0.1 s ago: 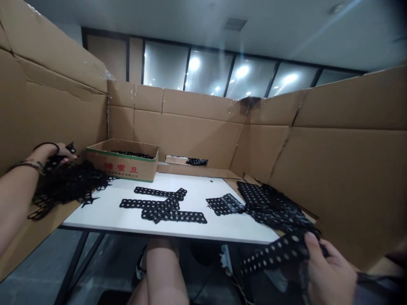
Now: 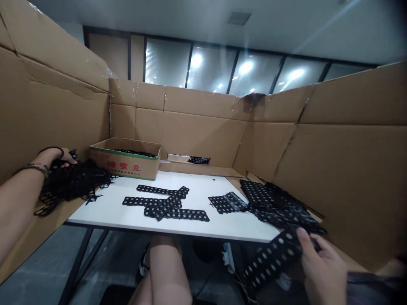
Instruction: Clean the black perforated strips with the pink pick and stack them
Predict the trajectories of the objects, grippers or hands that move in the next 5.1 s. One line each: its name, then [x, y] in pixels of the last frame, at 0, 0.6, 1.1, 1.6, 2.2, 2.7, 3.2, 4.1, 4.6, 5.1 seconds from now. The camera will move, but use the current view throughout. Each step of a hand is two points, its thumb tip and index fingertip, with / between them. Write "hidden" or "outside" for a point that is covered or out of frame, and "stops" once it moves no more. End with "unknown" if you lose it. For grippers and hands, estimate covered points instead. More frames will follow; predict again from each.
black perforated strip: hidden [45, 177] [66, 163] [121, 181] [159, 192] stops
black perforated strip: hidden [256, 260] [251, 262] [174, 194] [169, 214] stops

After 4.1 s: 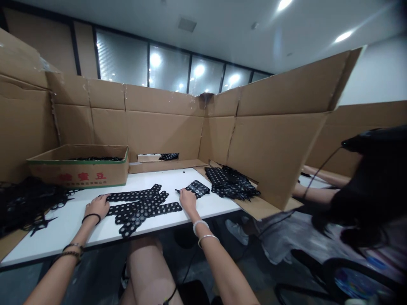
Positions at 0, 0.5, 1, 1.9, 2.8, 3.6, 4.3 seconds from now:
right hand: [181, 190]/[182, 193] [182, 190]/[183, 193] [183, 191]/[183, 194] [183, 191]/[183, 194] [196, 188]/[195, 191] [197, 190]/[195, 191] [189, 192]/[186, 195]

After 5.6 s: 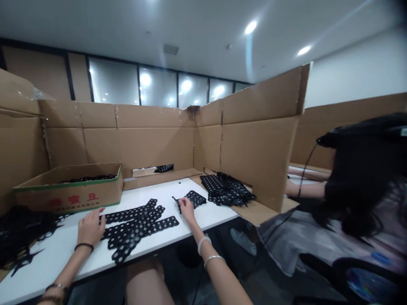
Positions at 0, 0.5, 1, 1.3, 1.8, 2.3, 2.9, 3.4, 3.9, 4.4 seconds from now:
black perforated double-strip sheet: [192, 200] [192, 198] [168, 214] [166, 216] [166, 214] [166, 215] [166, 215] [163, 215] [241, 220] [175, 248]
black perforated strip: hidden hidden hidden hidden hidden hidden hidden [138, 212] [136, 215] [129, 217]
left hand: [102, 216]/[103, 209] [143, 211]/[146, 215] [142, 209]/[144, 212] [144, 214]/[139, 219] [139, 211]/[141, 216] [137, 211]/[140, 217] [136, 211]/[134, 220] [126, 209]/[126, 216] [109, 215]/[112, 217] [161, 230]/[163, 224]
right hand: [179, 199]/[179, 202] [192, 195]/[192, 198] [139, 208]/[140, 213] [145, 208]/[146, 213] [143, 209]/[143, 212] [143, 206]/[142, 216] [143, 209]/[143, 217] [182, 205]/[183, 210] [275, 203]/[273, 209] [178, 212]/[180, 223]

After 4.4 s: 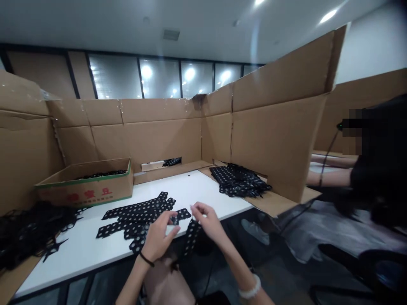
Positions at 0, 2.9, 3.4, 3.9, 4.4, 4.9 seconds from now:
black perforated double-strip sheet: hidden [225, 177] [221, 176] [177, 202] [195, 175] [204, 190]
black perforated double-strip sheet: hidden hidden [224, 180] [184, 208] [199, 182] [205, 195]
right hand: [191, 204]/[194, 215] [221, 184]/[224, 175] [218, 171]/[219, 175] [182, 185]/[181, 194] [209, 188]/[207, 187] [217, 202]/[213, 199]

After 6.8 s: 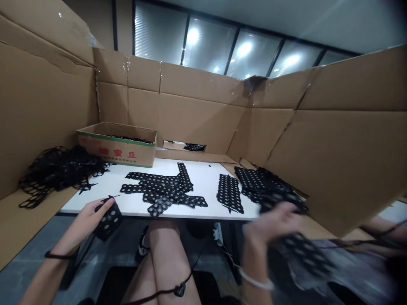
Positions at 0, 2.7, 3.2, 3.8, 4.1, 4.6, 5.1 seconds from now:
black perforated double-strip sheet: [293, 233] [199, 207] stops
black perforated strip: [109, 219] [151, 180] stops
black perforated double-strip sheet: [229, 192] [229, 192] [237, 203] [243, 209] [158, 287] [233, 286] [304, 285]
right hand: [260, 191]/[250, 193] [227, 213]/[228, 204] [256, 203]/[248, 197] [239, 217]/[238, 219] [160, 253]/[163, 263] unknown

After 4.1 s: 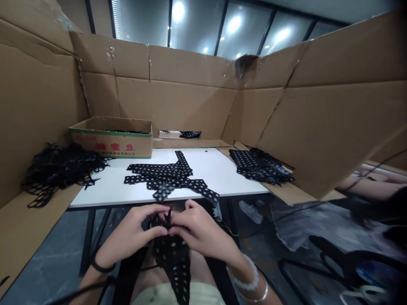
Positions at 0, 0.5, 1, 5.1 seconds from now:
black perforated double-strip sheet: [173, 254] [237, 244] [291, 236] [175, 182]
black perforated strip: hidden hidden [60, 208] [150, 179]

